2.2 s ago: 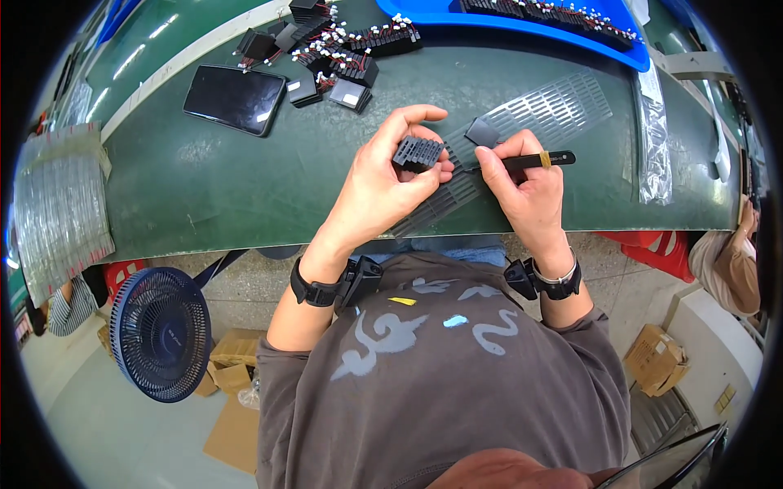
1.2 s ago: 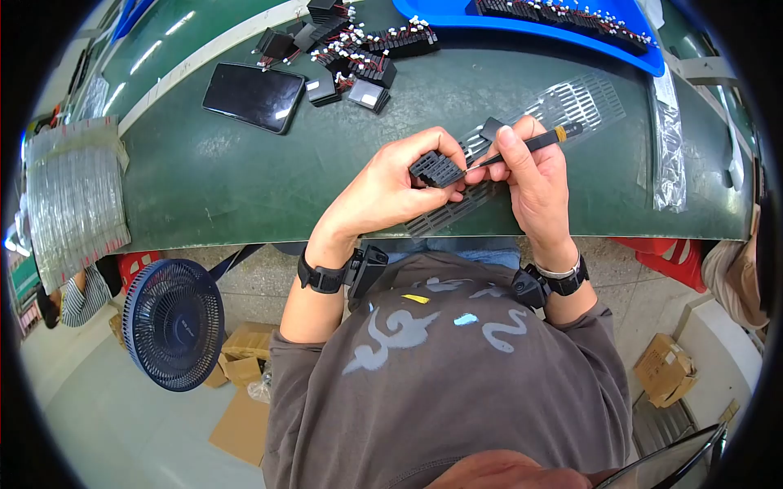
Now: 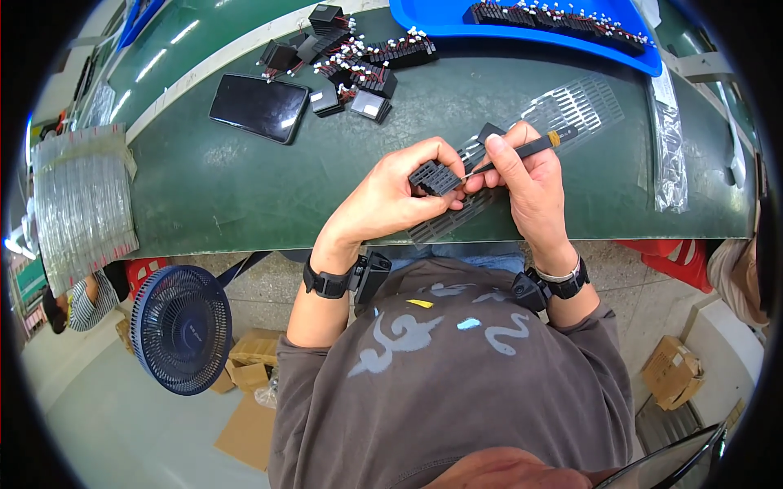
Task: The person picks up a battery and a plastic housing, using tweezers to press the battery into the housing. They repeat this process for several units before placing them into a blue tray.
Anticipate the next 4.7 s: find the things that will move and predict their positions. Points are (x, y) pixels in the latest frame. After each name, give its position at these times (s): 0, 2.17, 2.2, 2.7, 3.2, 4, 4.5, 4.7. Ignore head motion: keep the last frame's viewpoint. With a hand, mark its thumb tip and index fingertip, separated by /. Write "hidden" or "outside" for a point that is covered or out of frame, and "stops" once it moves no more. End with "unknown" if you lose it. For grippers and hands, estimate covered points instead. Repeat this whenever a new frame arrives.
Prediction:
black tweezers with yellow band: (524, 150) (525, 152) (524, 152) (524, 153) (525, 154) (537, 173) (526, 160) (529, 164)
right hand: (494, 139)/(498, 161) (494, 140)/(500, 163) (493, 140)/(500, 163) (490, 143)/(496, 163) (487, 147)/(495, 162) (504, 156)/(513, 171) (504, 139)/(510, 163) (508, 142)/(514, 166)

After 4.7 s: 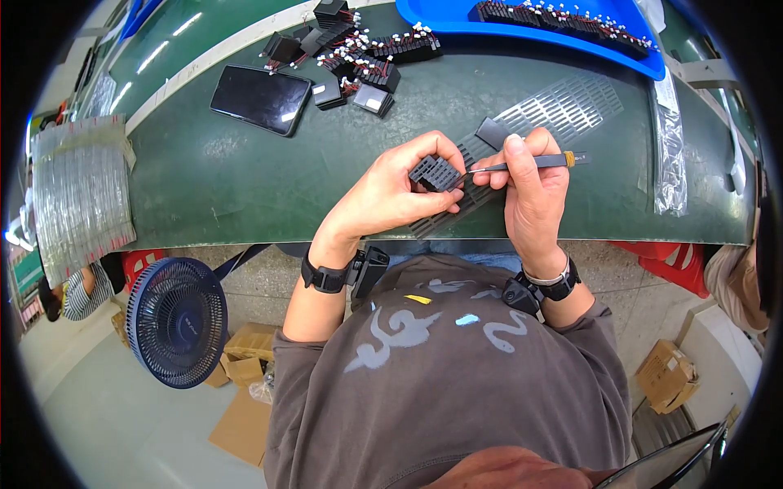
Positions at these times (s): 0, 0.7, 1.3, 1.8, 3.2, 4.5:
black tweezers with yellow band: (531, 163) (529, 158) (527, 158) (527, 159) (537, 193) (508, 157)
stack of black batteries: (434, 174) (433, 172) hidden hidden (416, 138) (427, 156)
right hand: (511, 139)/(516, 164) (499, 137)/(507, 159) (494, 139)/(504, 159) (492, 139)/(502, 159) (512, 171)/(494, 151) (468, 161)/(478, 144)

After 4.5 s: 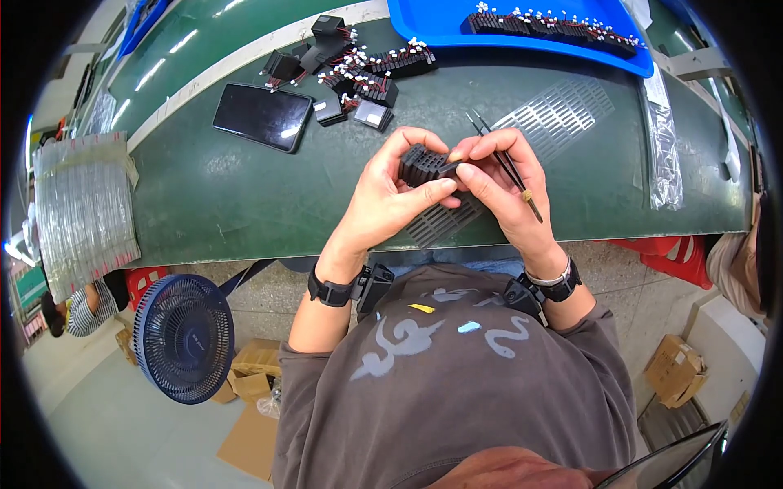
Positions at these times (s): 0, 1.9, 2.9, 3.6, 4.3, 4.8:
black tweezers with yellow band: (505, 165) (511, 164) (511, 159) (515, 169) (515, 158) (530, 162)
stack of black batteries: (427, 167) (405, 165) (418, 172) stops
left hand: (451, 184)/(440, 150) (438, 164)/(430, 133) (449, 182)/(446, 156) stops
right hand: (467, 170)/(476, 154) (485, 156)/(473, 139) (481, 155)/(469, 149) (488, 168)/(477, 166) (485, 151)/(476, 151) (496, 148)/(483, 144)

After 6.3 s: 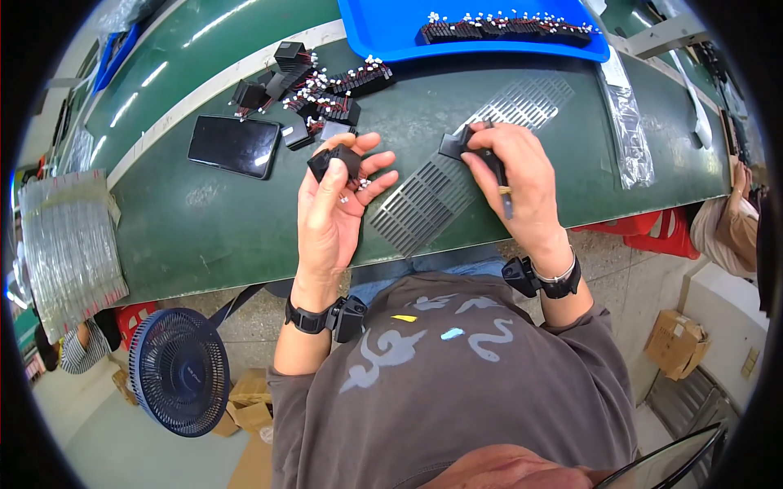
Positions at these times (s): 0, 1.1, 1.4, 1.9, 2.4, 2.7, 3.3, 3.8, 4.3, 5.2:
black tweezers with yellow band: (497, 169) (501, 163) (516, 187) (497, 157) (494, 156) (493, 156) (491, 156) (490, 156) (488, 153) (497, 161)
stack of black batteries: (335, 164) (398, 172) (407, 175) (407, 179) (409, 181) (408, 182) (406, 182) (404, 182) stops
left hand: (347, 165)/(351, 138) (423, 183)/(416, 151) (426, 188)/(423, 160) (414, 194)/(422, 165) (413, 196)/(423, 163) (414, 196)/(424, 163) (414, 193)/(422, 163) (416, 190)/(422, 162) (418, 193)/(417, 159) (418, 197)/(421, 163)
right hand: (476, 159)/(482, 142) (461, 167)/(473, 171) (477, 177)/(485, 186) (476, 143)/(475, 165) (462, 148)/(466, 161) (459, 149)/(462, 161) (453, 151)/(458, 161) (450, 154)/(455, 161) (452, 151)/(454, 160) (456, 156)/(460, 161)

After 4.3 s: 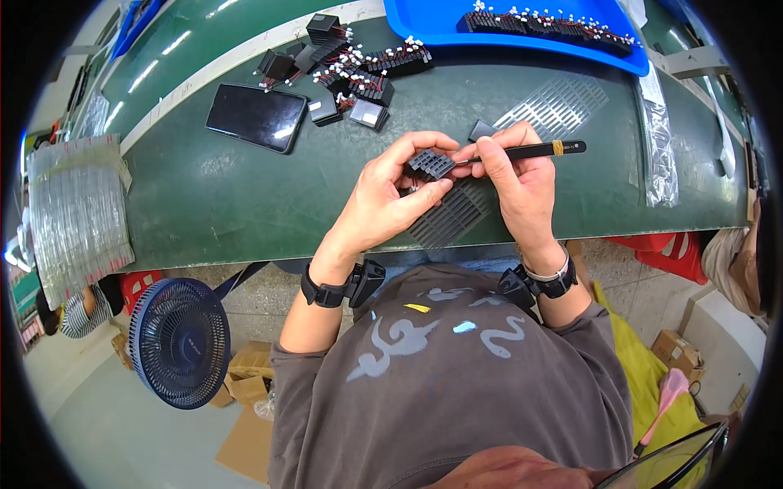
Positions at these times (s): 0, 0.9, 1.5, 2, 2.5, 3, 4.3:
black tweezers with yellow band: (522, 152) (530, 162) (511, 167) (525, 170) (532, 178) (498, 207) (505, 221)
right hand: (486, 145)/(487, 154) (490, 151)/(493, 156) (460, 171)/(466, 171) (479, 168)/(478, 162) (496, 168)/(491, 158) (460, 196)/(473, 183) (462, 208)/(464, 182)

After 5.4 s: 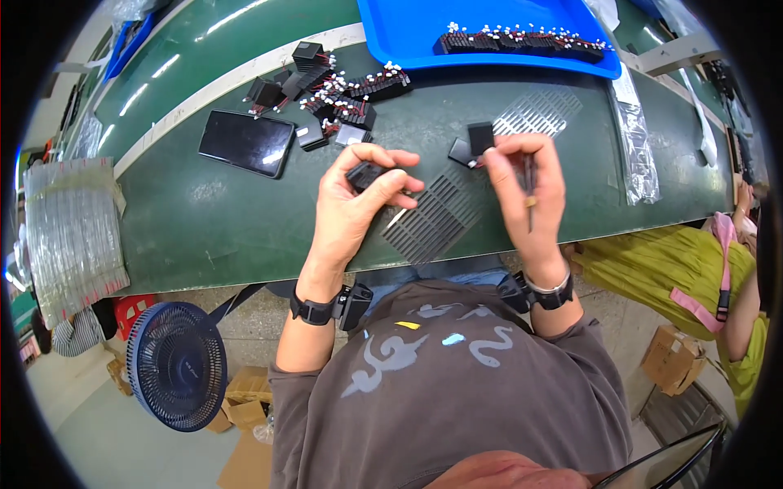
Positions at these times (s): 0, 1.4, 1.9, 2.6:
black tweezers with yellow band: (529, 181) (530, 166) (505, 201) (460, 212)
stack of black batteries: (368, 178) (382, 168) (357, 170) (365, 186)
flat black battery with wires: (481, 137) (499, 138) (484, 140) (484, 140)
left hand: (403, 173)/(392, 166) (407, 174)/(395, 133) (397, 183)/(377, 129) (386, 197)/(381, 163)
right hand: (482, 161)/(493, 152) (499, 153)/(514, 139) (468, 177)/(460, 167) (423, 212)/(435, 190)

